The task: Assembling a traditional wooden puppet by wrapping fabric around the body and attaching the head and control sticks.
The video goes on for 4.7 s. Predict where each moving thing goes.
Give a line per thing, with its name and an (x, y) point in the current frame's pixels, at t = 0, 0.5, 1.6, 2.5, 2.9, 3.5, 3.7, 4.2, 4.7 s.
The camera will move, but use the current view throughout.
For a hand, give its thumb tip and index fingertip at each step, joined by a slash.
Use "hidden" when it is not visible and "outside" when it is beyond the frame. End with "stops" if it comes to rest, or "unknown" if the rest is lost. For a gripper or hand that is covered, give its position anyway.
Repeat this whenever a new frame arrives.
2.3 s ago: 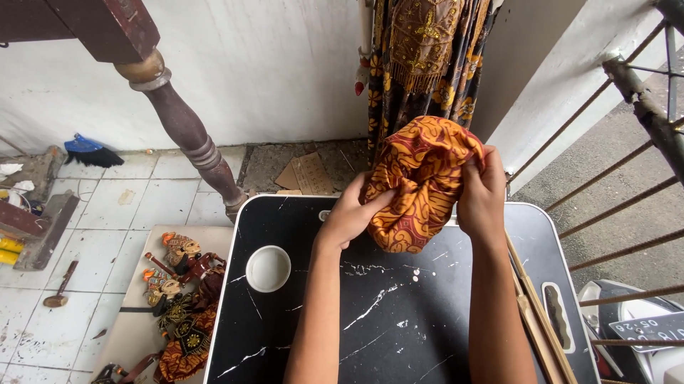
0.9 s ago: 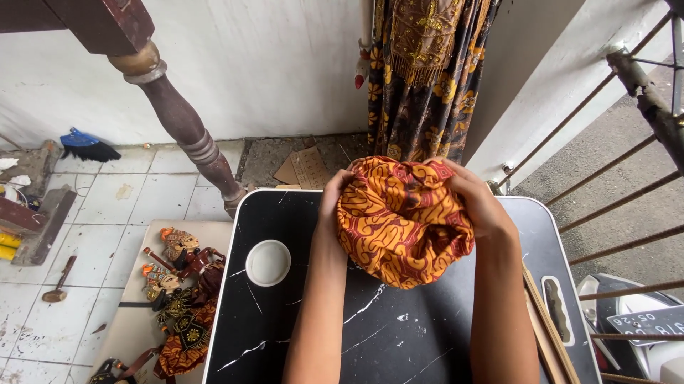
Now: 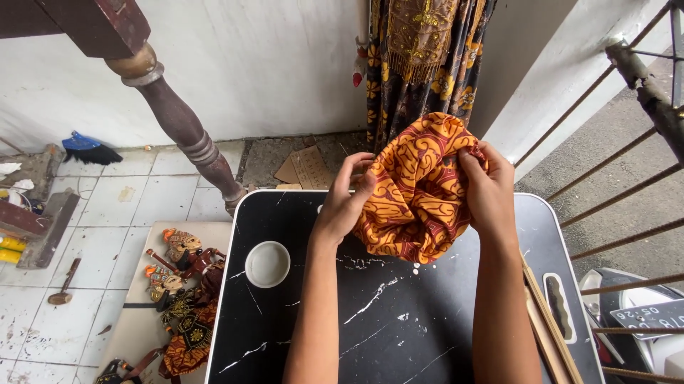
orange and red batik fabric skirt: (417, 190) (408, 201) (410, 199) (392, 186) (401, 189) (408, 221) (398, 216) (407, 219) (412, 194)
left hand: (378, 169)/(375, 155) (352, 163)/(364, 160) (342, 151)/(358, 148) (344, 174)/(328, 158) (371, 177)/(360, 152) (359, 169)/(362, 158) (354, 165)/(363, 166) (386, 166)/(379, 167) (373, 191)/(371, 167)
right hand: (464, 153)/(455, 145) (461, 161)/(454, 154) (465, 155)/(459, 148) (436, 189)/(434, 152) (413, 196)/(440, 130) (452, 176)/(439, 153) (430, 189)/(431, 144) (421, 180)/(422, 167) (445, 160)/(439, 149)

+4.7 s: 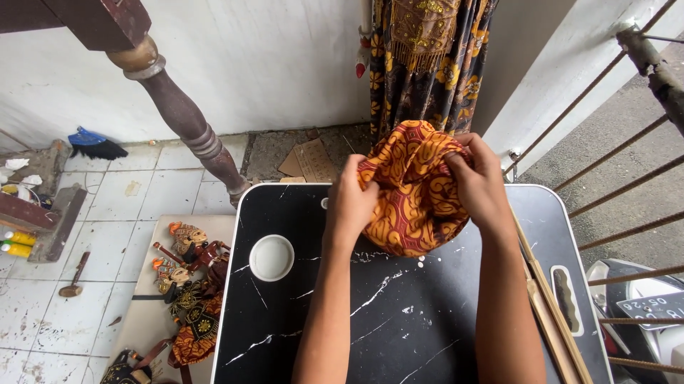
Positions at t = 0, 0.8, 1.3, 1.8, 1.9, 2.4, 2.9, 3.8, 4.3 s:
left hand: (376, 186)/(373, 163) (365, 171)/(349, 152) (406, 183)/(360, 130) (400, 192)/(400, 174) (395, 191)/(391, 166) (375, 198)/(374, 176) (391, 183)/(393, 180) (373, 221)/(359, 152) (386, 201)/(381, 195)
right hand: (449, 154)/(442, 144) (424, 186)/(423, 158) (438, 166)/(437, 141) (436, 169)/(429, 141) (436, 168)/(428, 142) (461, 169)/(448, 137) (464, 167)/(447, 143) (417, 191)/(427, 148) (447, 177)/(452, 129)

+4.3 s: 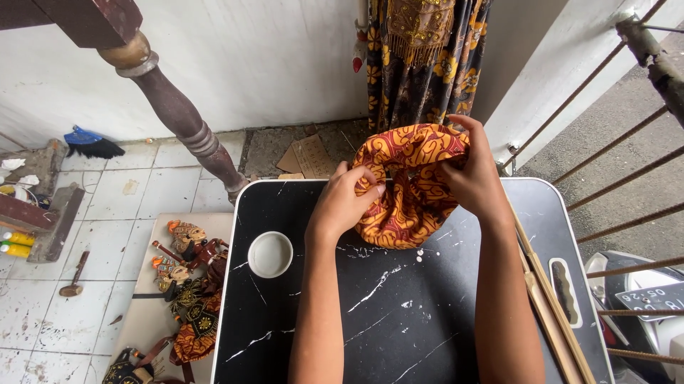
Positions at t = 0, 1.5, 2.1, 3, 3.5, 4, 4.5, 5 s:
orange and red batik fabric skirt: (409, 185) (415, 226) (418, 227) (474, 258) stops
left hand: (381, 194)/(376, 188) (399, 163)/(395, 175) (382, 157)/(378, 186) (426, 150)/(427, 172) (495, 154)/(486, 185) outside/(667, 164) outside outside
right hand: (442, 167)/(446, 118) (415, 175)/(403, 152) (412, 167)/(405, 152) (495, 155)/(498, 128) (573, 169)/(583, 140) outside outside outside

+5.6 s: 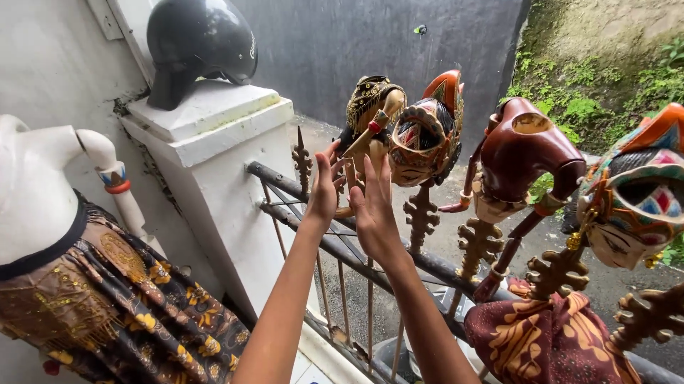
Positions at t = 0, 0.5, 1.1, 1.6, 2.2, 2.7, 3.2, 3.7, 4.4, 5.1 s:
wooden puppet torso with black beaded vest: (371, 115) (368, 114) (357, 116) (351, 100) (287, 151) (216, 250) (155, 334) (163, 311) (149, 298) (132, 344)
left hand: (316, 149)/(339, 137) (356, 142)/(344, 116) (359, 142)/(345, 120) (358, 137)/(338, 114) (281, 202)/(254, 177) (169, 346)/(128, 322) outside outside outside/(49, 371) outside
right hand: (353, 187)/(365, 155) (349, 175)/(366, 138) (361, 166)/(371, 134) (359, 163)/(370, 128) (303, 228)/(306, 183) (210, 352)/(218, 300) outside outside outside/(101, 334) outside/(99, 363)

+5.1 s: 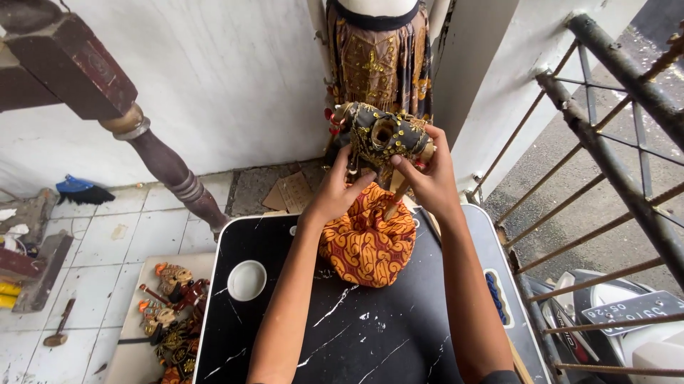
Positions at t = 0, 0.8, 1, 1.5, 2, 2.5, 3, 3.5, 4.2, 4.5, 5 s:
orange and red batik fabric skirt: (369, 237) (369, 237) (369, 237) (361, 244) (354, 222) (336, 229) (328, 212) (325, 213) (311, 209) (306, 211) (315, 213)
wooden puppet torso with black beaded vest: (382, 139) (375, 189) (372, 192) (378, 188) (401, 168) (402, 165) (399, 165) (379, 171) (376, 171) (381, 168) (375, 172)
left hand: (377, 174)/(368, 142) (354, 220)/(339, 175) (306, 206)/(298, 212) (342, 231)/(347, 212) (339, 206)/(349, 195) (325, 184)/(338, 176) (326, 188)/(335, 179) (290, 230)/(299, 217) (282, 240)/(289, 226) (278, 242)/(284, 227) (272, 242)/(276, 226)
right hand: (395, 156)/(418, 125) (395, 189)/(405, 187) (394, 194)/(404, 193) (401, 190)/(410, 181) (420, 182)/(433, 168) (427, 183)/(439, 172) (425, 185)/(435, 176) (394, 189)/(407, 183) (393, 191)/(403, 185) (400, 190)/(409, 185) (395, 198)/(403, 193)

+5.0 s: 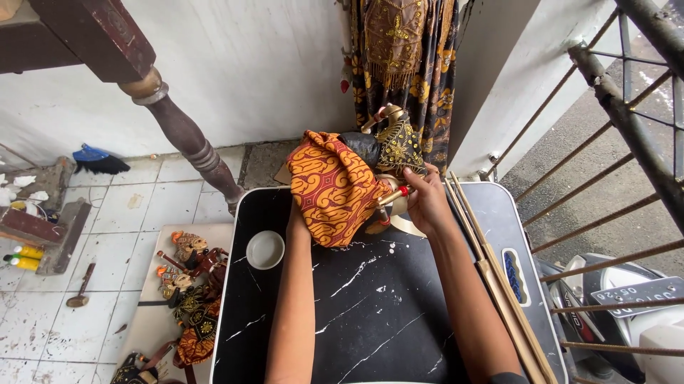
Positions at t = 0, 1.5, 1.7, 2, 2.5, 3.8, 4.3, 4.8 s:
orange and red batik fabric skirt: (336, 188) (369, 206) (370, 210) (373, 222) (372, 234) (370, 231) (369, 226) (371, 216)
wooden puppet torso with black beaded vest: (392, 150) (363, 187) (363, 190) (376, 199) (381, 200) (378, 194) (389, 191) (393, 186)
left hand: (286, 219)/(290, 204) (358, 206)/(366, 174) (358, 209)/(369, 176) (366, 215)/(384, 186) (376, 210)/(385, 178) (364, 180)/(367, 172) (356, 209)/(360, 215) (333, 165)/(332, 180)
right hand: (413, 177)/(421, 173) (418, 201)/(421, 196) (426, 213)/(422, 195) (405, 203)/(397, 182) (385, 227)/(391, 184) (371, 208)/(370, 206) (374, 197)/(368, 191) (385, 199)/(382, 198)

